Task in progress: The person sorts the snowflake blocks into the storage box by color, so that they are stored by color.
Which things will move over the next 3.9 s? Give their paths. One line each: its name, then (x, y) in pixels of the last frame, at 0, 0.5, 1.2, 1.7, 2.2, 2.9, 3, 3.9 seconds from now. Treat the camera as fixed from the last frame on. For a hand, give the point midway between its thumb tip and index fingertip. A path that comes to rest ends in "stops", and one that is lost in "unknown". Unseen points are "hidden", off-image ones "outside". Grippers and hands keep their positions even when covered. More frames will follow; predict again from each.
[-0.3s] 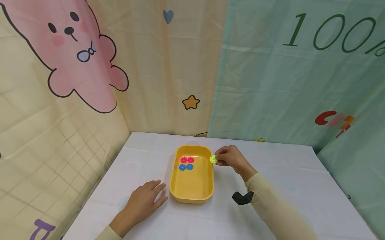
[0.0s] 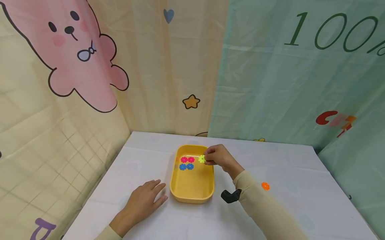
yellow snowflake block: (202, 159) (190, 165) (184, 172) (182, 175) (181, 178) (181, 175) stops
left hand: (164, 193) (164, 191) (173, 188) stops
right hand: (202, 157) (190, 164) (184, 170) (182, 174) (180, 177) (182, 173) (183, 173) (189, 163)

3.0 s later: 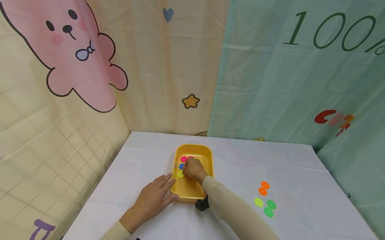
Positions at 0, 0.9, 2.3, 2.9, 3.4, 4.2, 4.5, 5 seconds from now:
yellow snowflake block: (259, 202) (259, 202) (259, 202) (259, 202) (259, 201) (256, 203) (249, 200) (238, 183)
right hand: (182, 173) (189, 163) (259, 185) (259, 199) (257, 203) (255, 204) (247, 198) (237, 180)

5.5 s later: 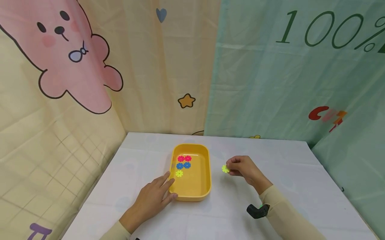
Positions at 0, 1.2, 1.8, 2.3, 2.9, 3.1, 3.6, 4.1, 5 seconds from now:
yellow snowflake block: (226, 169) (200, 157) (191, 163) (187, 171) stops
right hand: (226, 166) (199, 154) (189, 160) (186, 167) (187, 168) (187, 167) (187, 167) (195, 165) (250, 170)

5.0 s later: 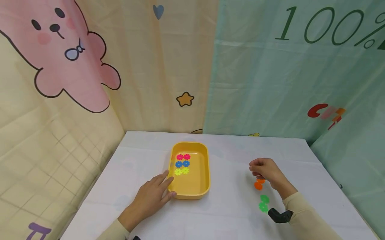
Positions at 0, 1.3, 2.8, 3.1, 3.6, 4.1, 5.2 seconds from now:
green snowflake block: (265, 199) (265, 200) (238, 183) (225, 176) (211, 166) (197, 164) (181, 173)
right hand: (249, 168) (261, 198) (236, 180) (223, 173) (209, 164) (197, 161) (180, 169)

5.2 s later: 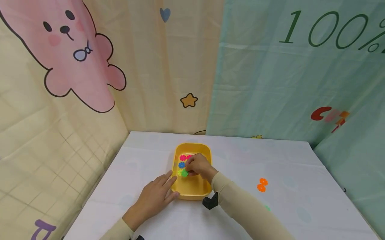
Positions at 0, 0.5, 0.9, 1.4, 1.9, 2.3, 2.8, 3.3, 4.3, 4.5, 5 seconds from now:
right hand: (184, 169) (181, 175) (180, 176) (180, 173) (184, 170) (196, 167) (230, 177) (252, 185) (263, 207) (262, 208) (261, 210)

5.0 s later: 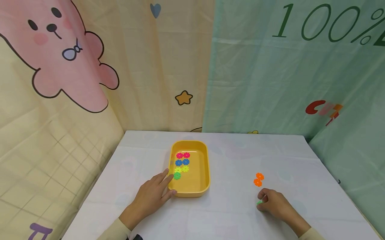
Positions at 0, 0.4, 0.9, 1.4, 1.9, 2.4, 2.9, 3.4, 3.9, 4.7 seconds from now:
green snowflake block: (260, 203) (254, 207) (244, 187) (231, 169) (217, 159) (206, 156) (193, 156) (186, 165) (185, 172) (184, 176)
right hand: (258, 205) (252, 205) (242, 184) (230, 167) (216, 156) (204, 153) (192, 154) (186, 163) (184, 171) (185, 172)

